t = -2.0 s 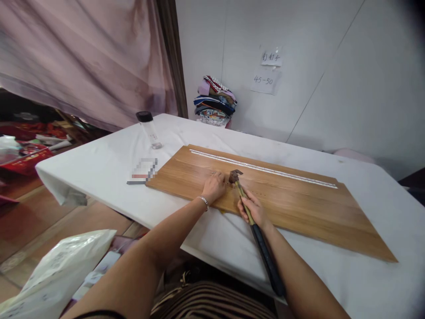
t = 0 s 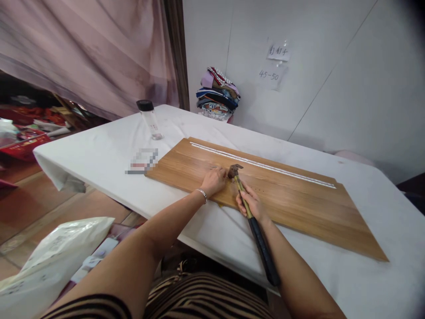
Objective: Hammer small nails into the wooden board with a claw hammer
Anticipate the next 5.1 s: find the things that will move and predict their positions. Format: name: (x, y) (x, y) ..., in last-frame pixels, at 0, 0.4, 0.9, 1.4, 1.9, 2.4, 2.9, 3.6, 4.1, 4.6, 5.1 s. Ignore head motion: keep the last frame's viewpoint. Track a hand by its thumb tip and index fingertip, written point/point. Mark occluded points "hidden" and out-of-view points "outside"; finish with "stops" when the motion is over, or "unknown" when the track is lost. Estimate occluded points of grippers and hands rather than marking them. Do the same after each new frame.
left hand: (224, 176)/(226, 178) (224, 176)/(226, 178) (224, 177)/(226, 178) (224, 176)/(225, 178) (225, 176)/(226, 177) (222, 174)/(223, 176) (215, 169)/(218, 169) (212, 160)/(210, 161) stops

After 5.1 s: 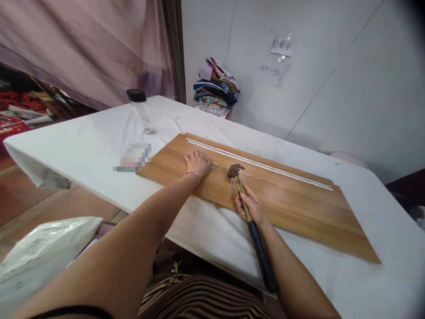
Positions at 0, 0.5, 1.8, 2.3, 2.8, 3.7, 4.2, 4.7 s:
claw hammer with yellow and black handle: (250, 222) (251, 222) (252, 223) (253, 222) (253, 221) (261, 224) (257, 226) (257, 225)
right hand: (240, 194)/(238, 180) (240, 194)/(238, 180) (240, 195)/(236, 183) (240, 195)/(237, 183) (243, 194)/(240, 187) (250, 193)/(247, 187) (245, 194)/(243, 191) (244, 194)/(240, 186)

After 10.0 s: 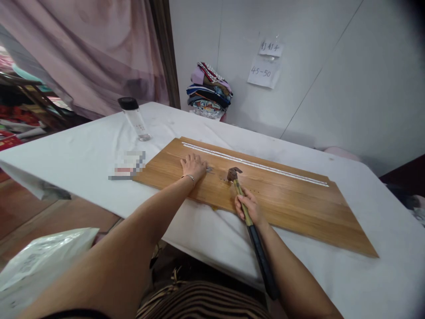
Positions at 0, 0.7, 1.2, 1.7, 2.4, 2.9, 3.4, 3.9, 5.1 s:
left hand: (204, 161)/(200, 160) (204, 161)/(200, 160) (204, 161)/(200, 160) (205, 161)/(200, 159) (204, 161)/(200, 160) (204, 160)/(200, 159) (205, 160)/(201, 159) (204, 161)/(200, 159) (207, 165)/(207, 167)

